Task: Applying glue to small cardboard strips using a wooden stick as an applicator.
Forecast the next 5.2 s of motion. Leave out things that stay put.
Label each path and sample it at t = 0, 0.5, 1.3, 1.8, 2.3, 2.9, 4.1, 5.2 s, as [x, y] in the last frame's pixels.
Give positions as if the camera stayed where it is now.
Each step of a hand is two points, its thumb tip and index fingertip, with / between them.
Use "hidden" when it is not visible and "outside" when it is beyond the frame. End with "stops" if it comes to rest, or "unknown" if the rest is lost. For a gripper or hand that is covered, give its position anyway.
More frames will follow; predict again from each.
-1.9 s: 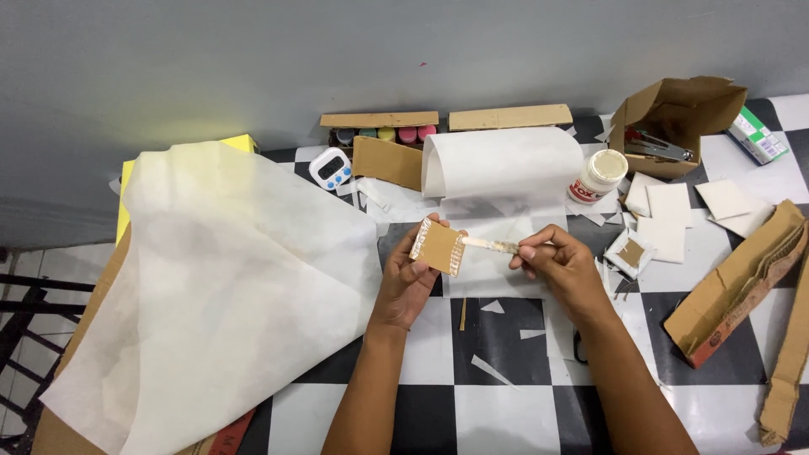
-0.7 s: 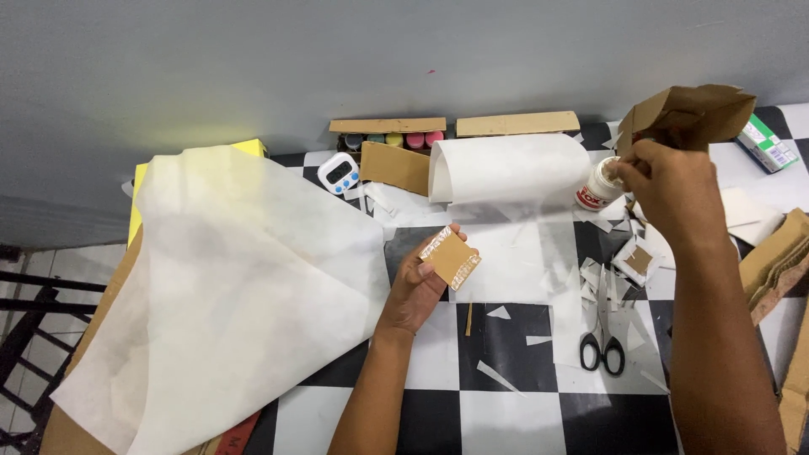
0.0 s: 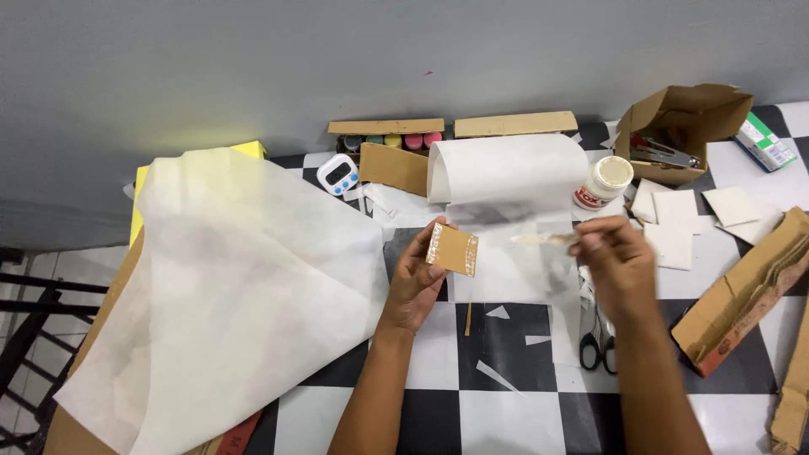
flat wooden glue stick applicator: [546, 239] [499, 266] [505, 259] [497, 270] [495, 259] [507, 256] [499, 263] [489, 256]
right hand: [587, 238]/[584, 230] [536, 259]/[529, 252] [540, 255]/[532, 249] [531, 261]/[523, 255] [528, 257]/[522, 250] [540, 253]/[533, 249] [535, 258]/[527, 253] [523, 269]/[518, 260]

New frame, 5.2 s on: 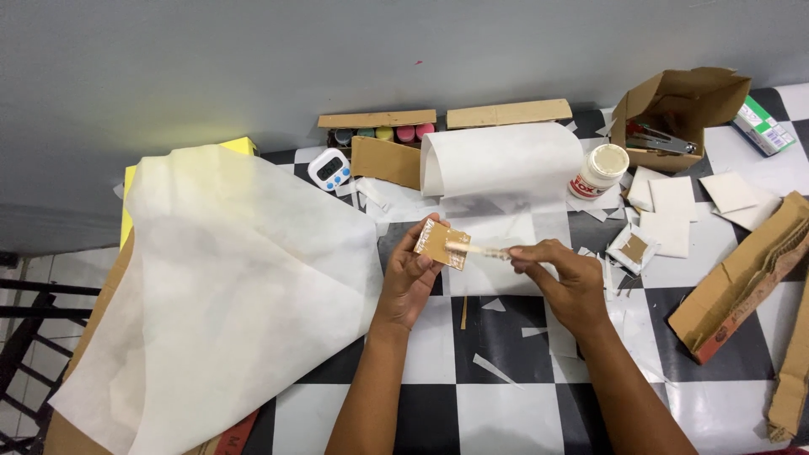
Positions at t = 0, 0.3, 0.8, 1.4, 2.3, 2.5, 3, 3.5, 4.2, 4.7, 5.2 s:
flat wooden glue stick applicator: [480, 250] [473, 257] [473, 258] [558, 205] [609, 160] [647, 151] [533, 218] [489, 247] [491, 234] [479, 244] [475, 247]
left hand: [428, 255]/[433, 216] [424, 253]/[430, 216] [424, 252]/[428, 216] [427, 253]/[433, 216] [423, 257]/[441, 221] [430, 260]/[436, 219] [439, 254]/[431, 213] [442, 256]/[432, 212] [445, 259]/[438, 214] [438, 254]/[436, 214] [429, 249]/[431, 213]
right hand: [515, 263]/[510, 254] [511, 266]/[503, 259] [511, 267]/[503, 258] [603, 213]/[600, 206] [617, 154]/[619, 152] [674, 138]/[674, 136] [576, 221]/[568, 215] [530, 239]/[519, 230] [531, 235]/[520, 226] [520, 246]/[511, 238] [514, 252]/[506, 243]

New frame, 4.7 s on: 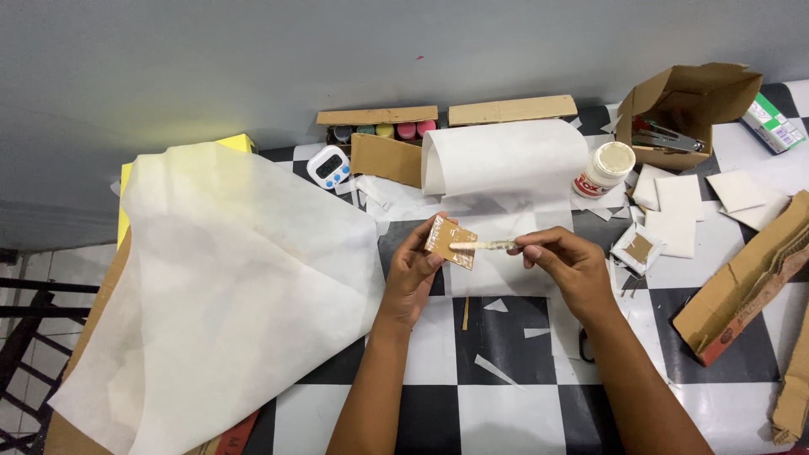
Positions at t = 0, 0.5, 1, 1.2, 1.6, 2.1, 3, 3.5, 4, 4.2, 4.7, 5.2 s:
flat wooden glue stick applicator: [484, 245] [480, 248] [479, 240] [476, 257] [481, 253] [479, 249] [482, 237] [482, 237] [477, 253] [486, 233] [481, 248] [644, 153]
left hand: [443, 256]/[440, 214] [433, 251]/[436, 213] [434, 251]/[430, 212] [431, 249]/[424, 210] [433, 250]/[424, 211] [437, 254]/[428, 212] [444, 258]/[436, 214] [429, 249]/[440, 215] [434, 251]/[433, 210] [440, 257]/[431, 211] [445, 258]/[432, 211] [439, 253]/[445, 215]
right hand: [526, 247]/[517, 239] [520, 254]/[511, 244] [519, 252]/[510, 241] [518, 258]/[508, 249] [521, 253]/[511, 244] [519, 252]/[512, 242] [519, 251]/[511, 240] [521, 249]/[514, 238] [517, 258]/[509, 248] [525, 246]/[516, 236] [523, 251]/[514, 242] [675, 147]/[676, 143]

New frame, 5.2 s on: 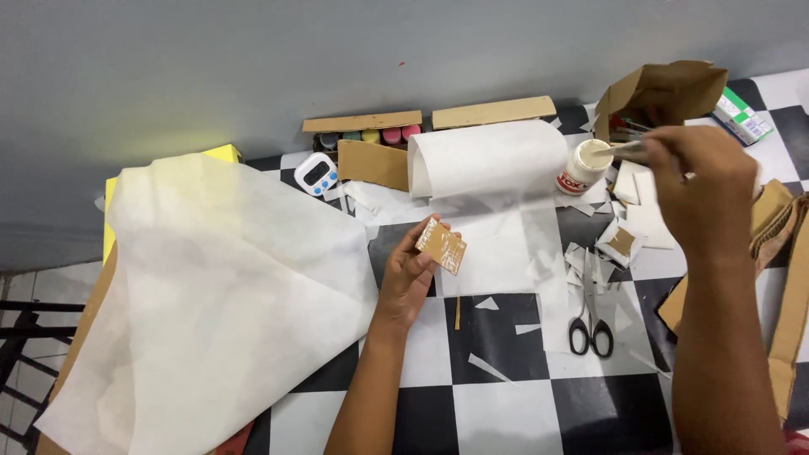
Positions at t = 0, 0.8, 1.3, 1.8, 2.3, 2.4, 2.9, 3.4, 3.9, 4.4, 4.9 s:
flat wooden glue stick applicator: [621, 149] [594, 153] [658, 149] [486, 227] [473, 228] [470, 238] [469, 238] [472, 226] [472, 228] [472, 227] [462, 236]
right hand: [649, 142]/[650, 139] [601, 148]/[604, 144] [702, 140]/[701, 132] [520, 236]/[517, 222] [500, 239]/[495, 227] [499, 242]/[493, 232] [498, 241]/[493, 232] [501, 235]/[496, 226] [499, 236]/[493, 227] [500, 236]/[495, 225] [492, 244]/[486, 234]

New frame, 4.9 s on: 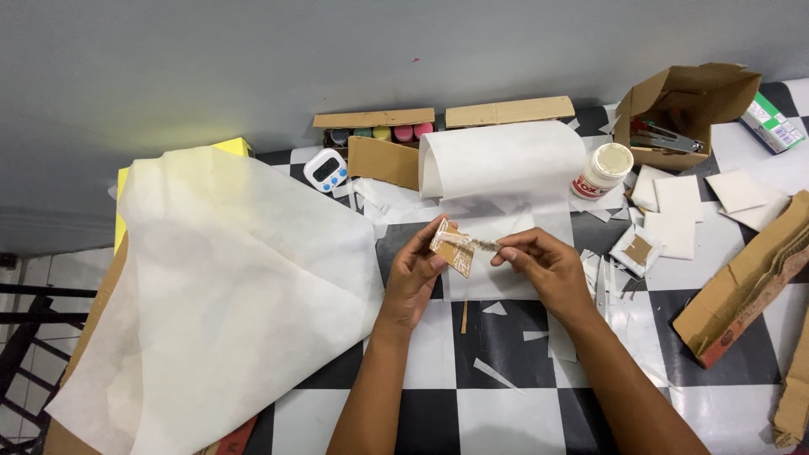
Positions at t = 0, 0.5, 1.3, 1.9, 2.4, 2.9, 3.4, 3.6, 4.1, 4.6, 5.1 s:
small brown cardboard square: [453, 248] [453, 248] [450, 246] [447, 245] [445, 244] stops
left hand: [444, 258]/[441, 217] [447, 258]/[443, 219] [441, 258]/[439, 217] [438, 257]/[436, 216] [439, 257]/[435, 215] [433, 256]/[433, 216] [431, 256]/[435, 217] [426, 254]/[430, 216] [428, 255]/[432, 217] [420, 255]/[423, 214] [431, 258]/[425, 215]

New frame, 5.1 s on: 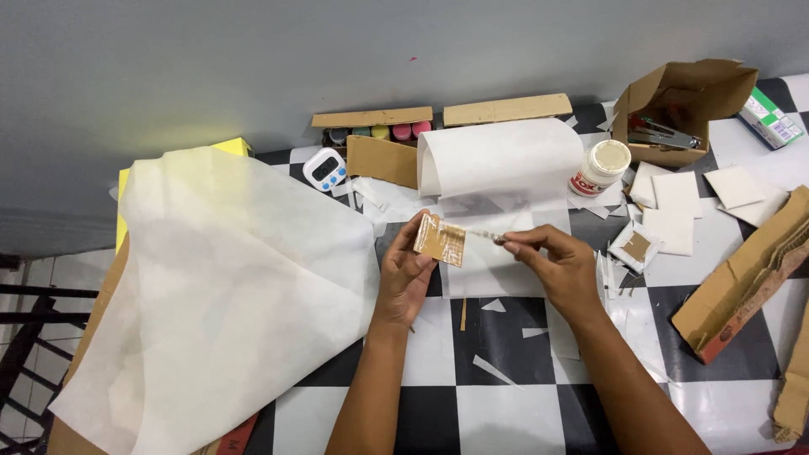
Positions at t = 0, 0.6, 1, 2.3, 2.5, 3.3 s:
small brown cardboard square: [439, 240] [433, 237] [433, 236] [435, 236] [443, 242] [426, 261]
flat wooden glue stick applicator: [474, 233] [466, 252] [463, 256] [466, 249] [467, 235] [602, 156]
left hand: [429, 256]/[424, 213] [424, 255]/[417, 212] [424, 252]/[416, 210] [428, 252]/[418, 210] [434, 258]/[427, 213] [400, 265]/[434, 225]
right hand: [502, 250]/[501, 239] [500, 263]/[498, 251] [500, 266]/[497, 254] [500, 257]/[499, 247] [498, 252]/[497, 242] [610, 153]/[619, 152]

